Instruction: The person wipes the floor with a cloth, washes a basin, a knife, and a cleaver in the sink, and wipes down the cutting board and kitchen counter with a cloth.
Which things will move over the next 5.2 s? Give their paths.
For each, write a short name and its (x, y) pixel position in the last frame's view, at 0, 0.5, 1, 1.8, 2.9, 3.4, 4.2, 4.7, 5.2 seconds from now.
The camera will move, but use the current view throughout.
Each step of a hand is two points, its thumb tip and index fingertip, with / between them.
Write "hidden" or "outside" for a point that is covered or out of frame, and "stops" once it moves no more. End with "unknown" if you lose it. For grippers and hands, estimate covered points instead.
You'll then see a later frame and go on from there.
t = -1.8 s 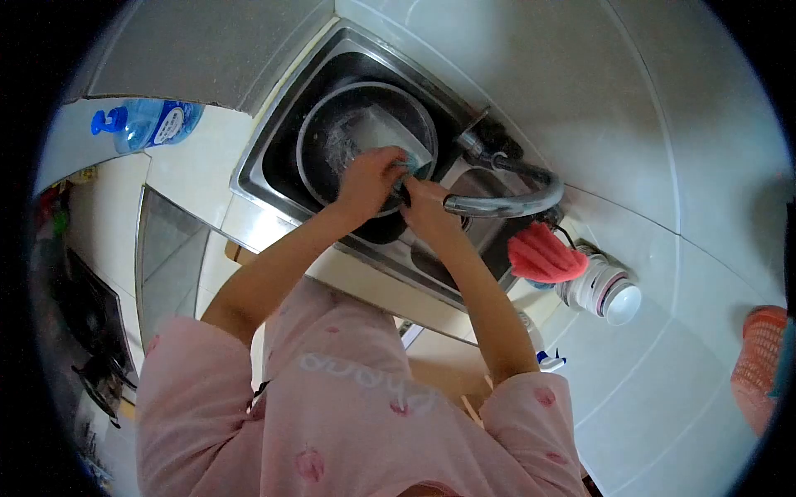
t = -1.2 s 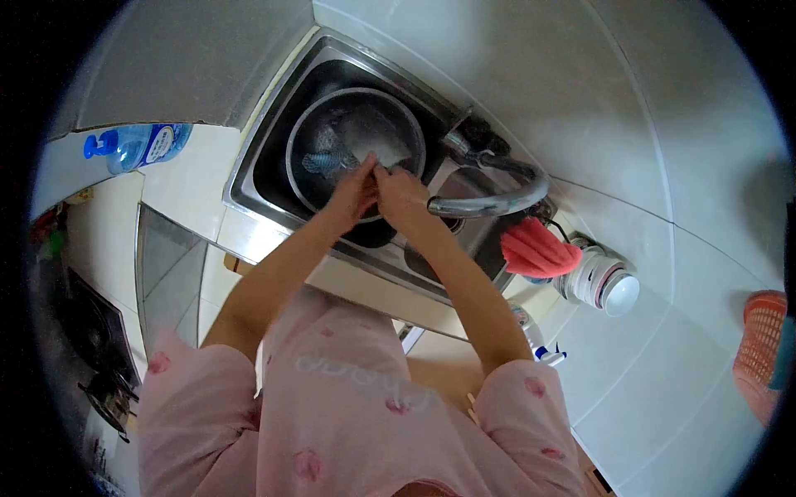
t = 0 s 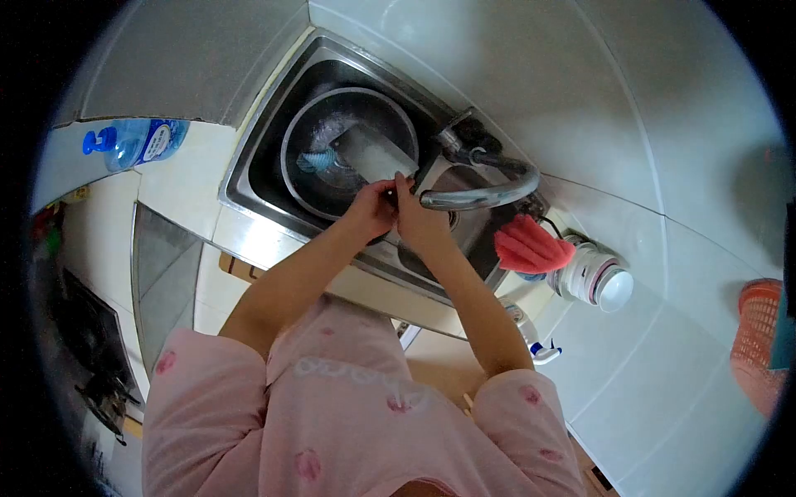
steel cleaver with dark handle: (379, 162) (428, 225) (431, 232) (451, 262) (397, 319) (200, 439) (172, 470) (159, 465) (162, 458)
blue striped dishcloth: (318, 162) (327, 155) (360, 174) (346, 170) (281, 390) (265, 468) (298, 461) (203, 472) (125, 442)
left hand: (394, 178)/(405, 179) (317, 143)/(309, 152) (353, 162)/(350, 152) (359, 126)/(355, 143) (280, 371)/(271, 342) (261, 464)/(254, 459) (300, 458)/(299, 457) (204, 472)/(205, 470) (128, 443)/(125, 441)
right hand: (397, 207)/(402, 172) (436, 294)/(450, 255) (429, 295)/(441, 264) (463, 324)/(456, 306) (419, 350)/(421, 344) (229, 440)/(227, 439) (179, 469)/(177, 467) (168, 470)/(165, 465) (174, 475)/(169, 465)

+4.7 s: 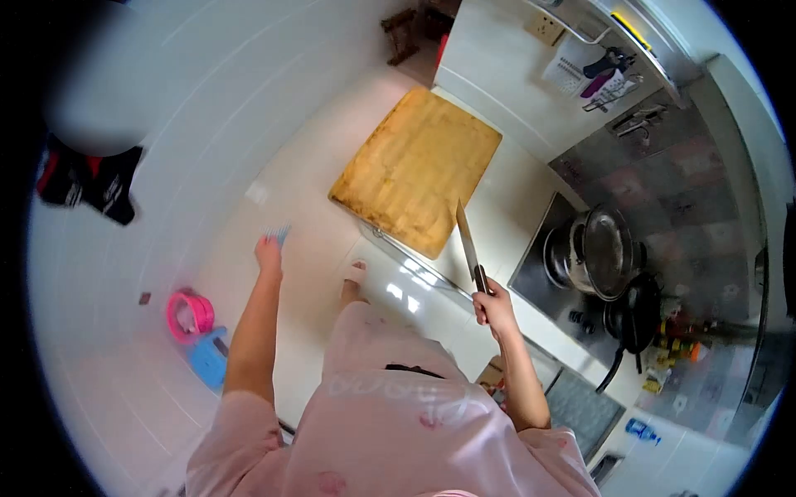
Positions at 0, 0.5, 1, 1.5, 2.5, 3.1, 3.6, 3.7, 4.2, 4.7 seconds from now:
steel cleaver with dark handle: (469, 246) (441, 195) (447, 201) (447, 203) (448, 205) (450, 208) (454, 216) (456, 216) (456, 242) (458, 222)
blue striped dishcloth: (277, 236) (432, 82) (385, 162) (390, 170) (405, 136) (421, 135) (473, 172) (463, 194) (481, 189) (411, 136)
left hand: (274, 236)/(274, 236) (423, 84)/(429, 81) (378, 172)/(387, 167) (393, 183)/(385, 165) (399, 141)/(404, 134) (413, 142)/(413, 139) (467, 174)/(464, 174) (458, 194)/(457, 191) (478, 186)/(477, 184) (403, 135)/(411, 132)
right hand: (476, 294)/(474, 283) (435, 277)/(444, 270) (437, 279)/(442, 272) (436, 284)/(442, 274) (433, 286)/(442, 275) (434, 288)/(442, 276) (434, 291)/(442, 278) (434, 290)/(441, 277) (433, 307)/(441, 294) (434, 299)/(443, 283)

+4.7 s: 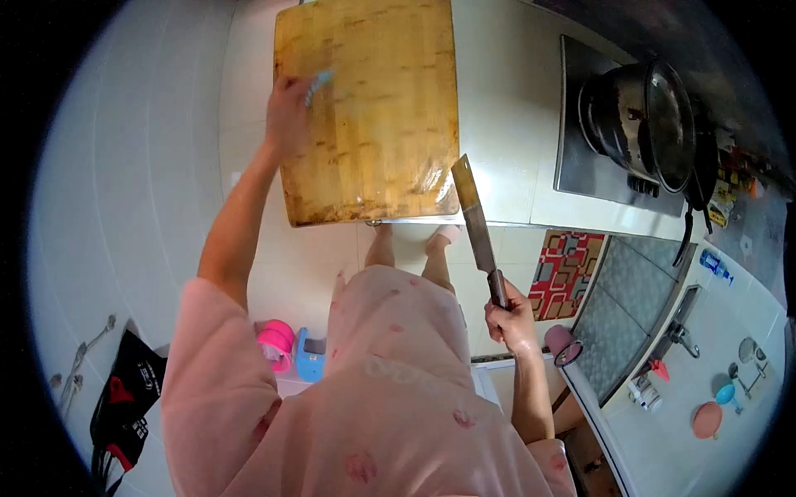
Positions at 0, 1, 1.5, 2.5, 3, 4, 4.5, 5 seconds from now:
steel cleaver with dark handle: (476, 224) (467, 225) (471, 227) (426, 69) (445, 80) stops
blue striped dishcloth: (318, 84) (410, 186) (382, 193) (375, 260) (501, 238) (674, 281) (666, 294) (666, 294)
pink towel: (658, 369) (658, 369) (658, 369) (658, 369) (658, 369) (658, 369) (662, 367) (690, 382)
left hand: (307, 93)/(315, 80) (405, 207)/(401, 199) (382, 223)/(381, 209) (396, 305)/(402, 294) (581, 347)/(583, 342) (702, 337)/(696, 333) (674, 335)/(670, 331) (684, 373)/(686, 360)
right hand: (489, 310)/(488, 274) (492, 307)/(486, 271) (487, 309)/(480, 284) (498, 124)/(495, 92) (553, 370)/(565, 363) (637, 374)/(636, 370) (656, 364)/(658, 364) (694, 375)/(696, 376)

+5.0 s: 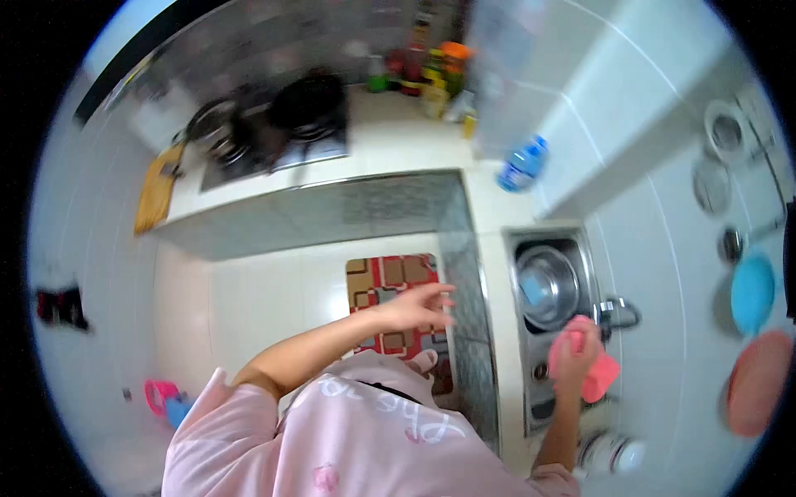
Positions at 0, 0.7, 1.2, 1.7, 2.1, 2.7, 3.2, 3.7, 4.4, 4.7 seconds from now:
pink towel: (585, 360) (166, 293) (152, 208) (175, 207) (174, 208) (197, 149) (193, 207) (164, 188) (208, 191) (299, 173)
left hand: (451, 320)/(455, 294) (156, 294)/(157, 295) (146, 207)/(144, 208) (182, 206)/(172, 203) (181, 200)/(176, 192) (204, 132)/(198, 128) (195, 210)/(197, 201) (167, 208)/(169, 196) (209, 211)/(217, 200) (294, 187)/(307, 174)
right hand: (569, 331)/(573, 328) (189, 266)/(191, 263) (168, 177)/(170, 178) (172, 182)/(174, 175) (166, 182)/(166, 174) (186, 186)/(189, 177) (181, 192)/(185, 182) (198, 215)/(202, 203) (248, 275)/(255, 267) (272, 305)/(281, 298)

